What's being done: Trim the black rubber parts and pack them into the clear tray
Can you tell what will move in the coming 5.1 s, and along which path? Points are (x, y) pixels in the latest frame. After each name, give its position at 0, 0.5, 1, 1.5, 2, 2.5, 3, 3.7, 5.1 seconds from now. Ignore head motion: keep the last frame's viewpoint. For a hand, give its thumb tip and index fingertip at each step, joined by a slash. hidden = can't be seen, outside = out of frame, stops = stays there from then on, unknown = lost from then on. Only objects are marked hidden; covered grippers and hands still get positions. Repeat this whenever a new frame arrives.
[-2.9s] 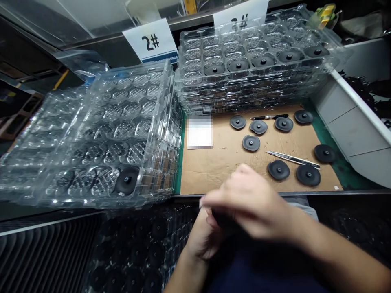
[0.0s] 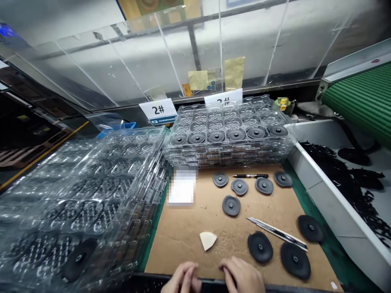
cream wedge-shaped sponge: (208, 240) (208, 240) (208, 240) (208, 240) (208, 240) (204, 247) outside outside (174, 276)
left hand: (193, 268)/(200, 266) (189, 251)/(192, 233) (190, 259)/(195, 244) (205, 281)/(210, 259) outside/(203, 290) outside/(152, 275) outside/(164, 272) outside/(196, 275) outside/(197, 278)
right hand: (229, 269)/(221, 269) (283, 205)/(276, 204) outside outside/(231, 290) outside (202, 253)/(204, 237) outside/(169, 290) outside (192, 284)/(180, 276)

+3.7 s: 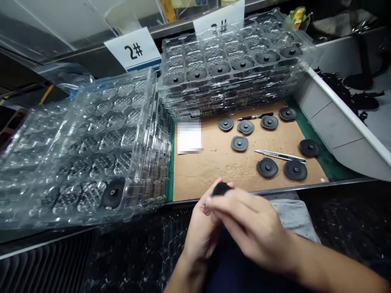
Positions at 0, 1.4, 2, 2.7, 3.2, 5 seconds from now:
black rubber oval part: (221, 191) (223, 199) (201, 192) (215, 202) (223, 202) (220, 207)
cream wedge-shaped sponge: (208, 202) (208, 177) (211, 180) (213, 184) (223, 171) (209, 181)
left hand: (223, 212)/(220, 183) (218, 202)/(222, 183) (197, 201)/(204, 179) (207, 208)/(213, 179) (209, 209)/(226, 184) (204, 214)/(222, 189)
right hand: (228, 211)/(212, 205) (224, 178)/(211, 177) (209, 196)/(196, 187) (227, 197)/(215, 192) (235, 173)/(222, 173) (221, 185)/(208, 186)

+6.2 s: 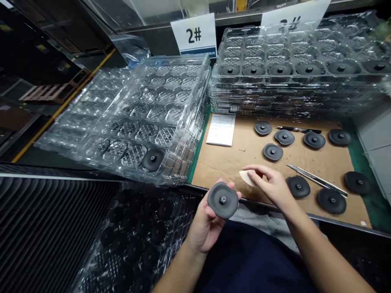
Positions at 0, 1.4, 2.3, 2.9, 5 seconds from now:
black rubber oval part: (223, 200) (258, 229) (104, 288) hidden hidden
left hand: (212, 210)/(222, 184) (245, 230)/(248, 231) (97, 280)/(90, 277) (207, 234)/(215, 225) (232, 202)/(257, 215)
right hand: (247, 174)/(241, 173) (265, 219)/(257, 210) (243, 209)/(241, 203) (242, 212)/(237, 211) (260, 237)/(246, 197)

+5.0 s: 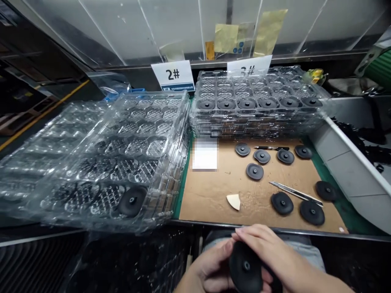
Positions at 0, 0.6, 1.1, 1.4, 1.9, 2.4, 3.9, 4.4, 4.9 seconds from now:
black rubber oval part: (246, 266) (198, 230) (218, 242) (231, 224) (261, 224) (260, 217) (234, 245) (232, 239) (230, 234)
cream wedge-shaped sponge: (233, 201) (231, 215) (206, 212) (238, 218) (294, 229) (252, 224) (255, 221) (221, 230) (244, 200)
left hand: (226, 239)/(253, 249) (188, 236)/(194, 213) (221, 252)/(220, 217) (230, 236)/(225, 208) (261, 235)/(251, 202) (266, 234)/(253, 205) (214, 251)/(237, 220) unknown
right hand: (260, 278)/(239, 232) (230, 216)/(225, 210) (226, 248)/(211, 241) (240, 278)/(225, 280) (300, 233)/(289, 220) (281, 240)/(266, 229) (259, 223)/(251, 216) (242, 240)/(228, 235) (250, 207)/(242, 203)

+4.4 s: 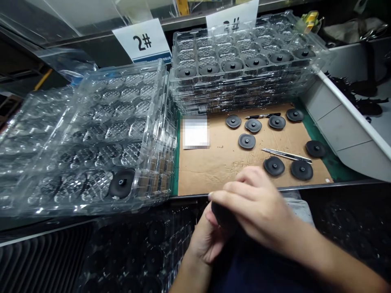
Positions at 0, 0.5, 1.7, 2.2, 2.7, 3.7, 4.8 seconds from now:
black rubber oval part: (221, 201) (220, 197) hidden (219, 201) (218, 199) stops
cream wedge-shaped sponge: (211, 196) (235, 169) (220, 205) (236, 169) (200, 193) (220, 195) (237, 180)
right hand: (230, 200)/(216, 198) (239, 173)/(232, 171) (241, 204)/(227, 206) (236, 168)/(229, 166) (222, 189)/(208, 185) (230, 199)/(215, 198) (237, 179)/(229, 177)

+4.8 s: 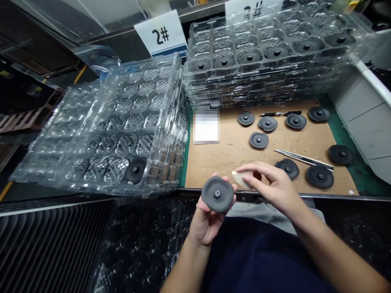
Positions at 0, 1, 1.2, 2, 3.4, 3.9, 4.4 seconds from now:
black rubber oval part: (218, 194) (222, 201) (225, 208) (237, 221) (251, 220) (253, 229) (252, 222)
left hand: (203, 203)/(215, 178) (230, 219)/(204, 183) (235, 228)/(203, 181) (248, 263)/(226, 184) (263, 248)/(254, 186) (260, 250)/(261, 192) (252, 233)/(257, 204)
right hand: (242, 177)/(234, 174) (247, 195)/(241, 189) (241, 210)/(233, 200) (248, 231)/(251, 226) (266, 225)/(262, 217) (265, 233)/(270, 229) (271, 201)/(270, 198)

